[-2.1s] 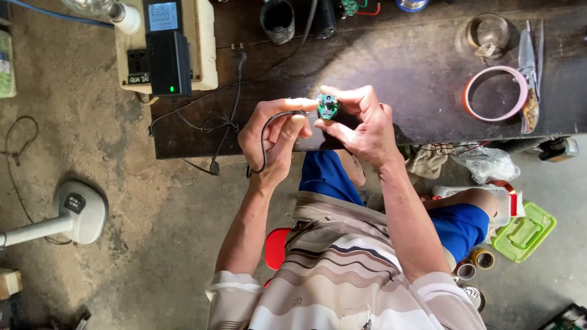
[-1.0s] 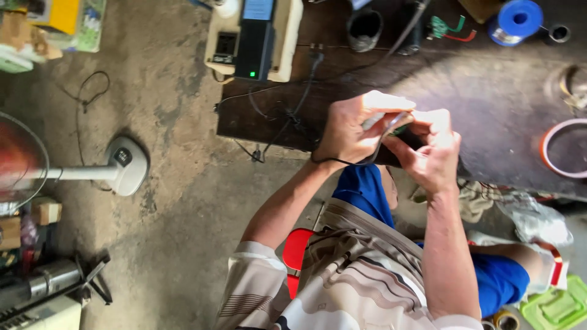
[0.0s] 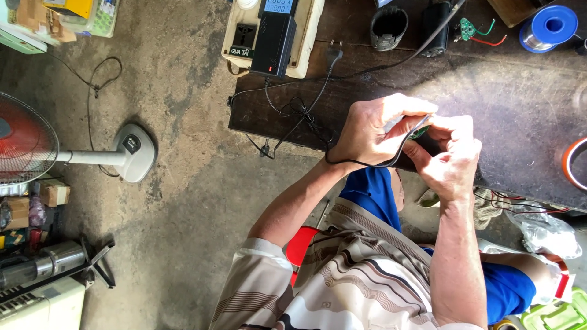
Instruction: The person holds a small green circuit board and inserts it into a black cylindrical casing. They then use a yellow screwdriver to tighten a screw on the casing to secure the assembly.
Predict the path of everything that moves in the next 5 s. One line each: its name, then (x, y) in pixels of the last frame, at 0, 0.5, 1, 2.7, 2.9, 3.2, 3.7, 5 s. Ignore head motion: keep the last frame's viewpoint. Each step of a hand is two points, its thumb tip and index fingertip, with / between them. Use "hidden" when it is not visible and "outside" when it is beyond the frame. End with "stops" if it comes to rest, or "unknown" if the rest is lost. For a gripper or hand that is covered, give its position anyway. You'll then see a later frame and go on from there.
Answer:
green battery pack with circuit board: (418, 131) (416, 126) (402, 122) (382, 104) (384, 107) (408, 129) (429, 141) (414, 105)
black charger cable with barrel plug: (398, 152) (393, 150) (388, 162) (404, 116) (405, 122) (406, 140) (380, 182) (405, 104)
left hand: (429, 133)/(426, 110) (425, 131)/(424, 97) (387, 128)/(386, 98) (384, 117)/(380, 89) (386, 121)/(382, 92) (388, 125)/(384, 97) (394, 131)/(394, 102) (409, 124)/(413, 87)
right hand: (403, 144)/(428, 123) (403, 136)/(424, 121) (399, 129)/(414, 116) unknown

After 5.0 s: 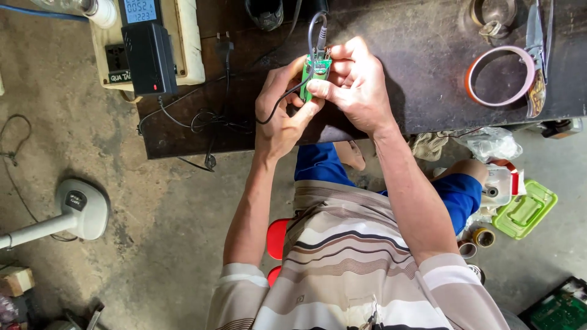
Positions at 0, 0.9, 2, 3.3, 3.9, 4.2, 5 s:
green battery pack with circuit board: (315, 78) (308, 85) (308, 81) (304, 102) (302, 95) (312, 100) (313, 104)
black charger cable with barrel plug: (305, 79) (252, 64) (242, 48) (250, 49) (259, 73) (287, 105) (288, 127)
left hand: (317, 98)/(306, 60) (301, 94)/(289, 50) (300, 88)/(289, 59) (302, 131)/(284, 77) (303, 115)/(289, 82) (307, 116)/(307, 95) (315, 118)/(305, 104)
right hand: (310, 87)/(333, 62) (336, 70)/(312, 52) (307, 116)/(308, 51) (307, 138)/(303, 73) (309, 129)/(306, 67) (324, 94)/(322, 80) (327, 111)/(326, 100)

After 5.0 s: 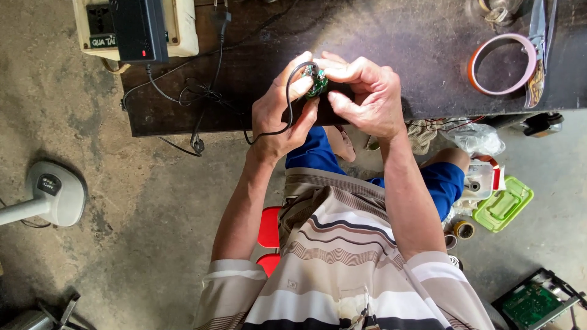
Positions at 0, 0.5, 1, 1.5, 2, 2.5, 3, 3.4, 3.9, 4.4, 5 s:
green battery pack with circuit board: (316, 82) (315, 82) (315, 79) (315, 76) (320, 84) (313, 87) (317, 86) (314, 87) (358, 83) (428, 82) (414, 87)
black charger cable with barrel plug: (289, 105) (286, 102) (289, 101) (298, 113) (304, 122) (282, 110) (312, 111) (305, 108) (302, 122) (345, 71) (345, 71)
left hand: (317, 97)/(308, 81) (319, 94)/(311, 81) (319, 93)/(319, 83) (322, 98)/(319, 77) (305, 225)/(306, 220) (316, 75)/(321, 65) (324, 70)/(328, 61) (321, 72)/(328, 64) (263, 82)/(269, 72) outside outside
right hand: (329, 91)/(329, 79) (319, 91)/(327, 82) (325, 85)/(334, 86) (319, 89)/(327, 75) (328, 98)/(337, 75) (308, 111)/(330, 80) (308, 101)/(333, 78) (308, 107)/(326, 72) (344, 93)/(378, 74) (413, 90)/(461, 81) (394, 100)/(413, 71)

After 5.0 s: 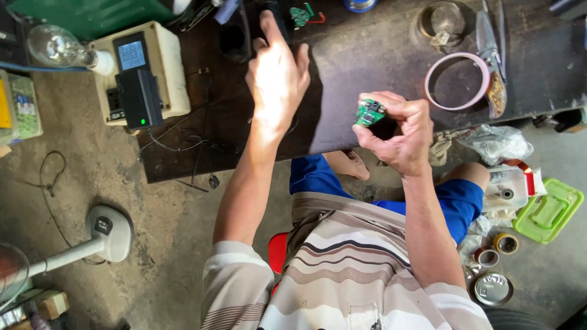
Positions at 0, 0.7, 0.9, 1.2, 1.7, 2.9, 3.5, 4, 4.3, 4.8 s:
green battery pack with circuit board: (371, 114) (367, 110) (366, 111) (364, 113) (358, 115) (368, 123) (366, 126) (385, 128) (399, 125) (403, 126)
black plastic cylindrical casing: (276, 22) (299, 131) (290, 139) (290, 145) (280, 125) (359, 108) (373, 115) (376, 117) (378, 117) (381, 117)
left hand: (302, 44)/(262, 15) (293, 149)/(286, 127) (264, 151)/(281, 138) (256, 131)/(279, 118) (257, 119)/(280, 105) (352, 126)/(343, 72) (367, 132)/(364, 88) (372, 134)/(369, 93) (372, 129)/(375, 95) (374, 134)/(379, 93)
right hand: (355, 127)/(366, 100) (354, 124)/(381, 102) (353, 125)/(379, 103) (348, 124)/(368, 98) (344, 125)/(357, 101) (350, 139)/(355, 108) (345, 138)/(366, 122) (349, 133)/(388, 107) (391, 163)/(425, 146) (377, 152)/(408, 127)

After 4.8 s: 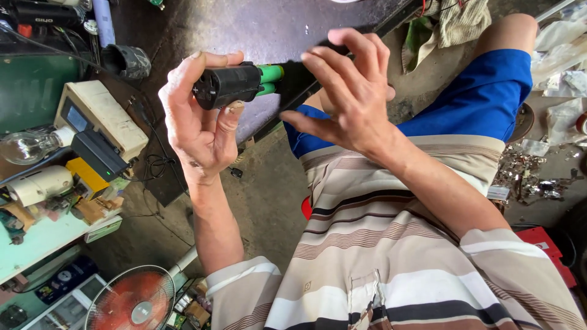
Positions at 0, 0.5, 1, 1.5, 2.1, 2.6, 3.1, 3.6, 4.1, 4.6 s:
green battery pack with circuit board: (266, 79) (265, 80) (256, 78) (249, 93) (247, 89) (255, 94) (253, 109) (264, 133) (276, 135) (278, 135)
black plastic cylindrical casing: (228, 85) (226, 87) (220, 99) (214, 122) (200, 113) (203, 112) (202, 126) (217, 140) (226, 145) (228, 146)
left hand: (231, 110)/(204, 62) (230, 116)/(200, 69) (232, 112)/(203, 78) (241, 136)/(198, 126) (211, 122)/(181, 114) (213, 122)/(185, 109) (216, 137)/(189, 121) (225, 149)/(208, 134) (237, 155)/(218, 138) (237, 151)/(224, 136)
right hand: (281, 112)/(304, 61) (255, 91)/(262, 55) (259, 81)/(263, 62) (257, 95)/(251, 78) (249, 80)/(248, 74) (267, 84)/(241, 86) (274, 95)/(250, 99) (290, 139)/(261, 136) (296, 139)/(272, 144) (289, 142)/(276, 140)

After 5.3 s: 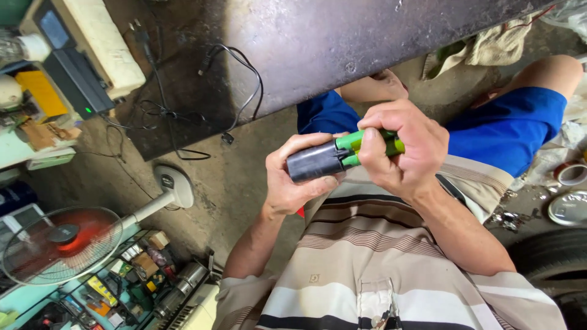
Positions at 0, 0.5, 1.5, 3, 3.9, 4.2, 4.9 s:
green battery pack with circuit board: (367, 147) (395, 187) (393, 190) (393, 183) (377, 185) (377, 183) (373, 193)
black plastic cylindrical casing: (316, 161) (351, 189) (361, 190) (361, 188) (347, 186) (347, 181) (347, 190)
left hand: (342, 180)/(326, 138) (376, 203)/(370, 172) (383, 203)/(380, 177) (381, 203)/(377, 174) (358, 170)/(374, 179) (351, 193)/(369, 174) (370, 204)/(366, 179)
right hand: (365, 123)/(361, 124) (373, 179)/(383, 172) (386, 173)/(392, 178) (388, 168)/(393, 172) (373, 189)/(375, 181) (375, 184)/(376, 182) (369, 194)/(375, 186)

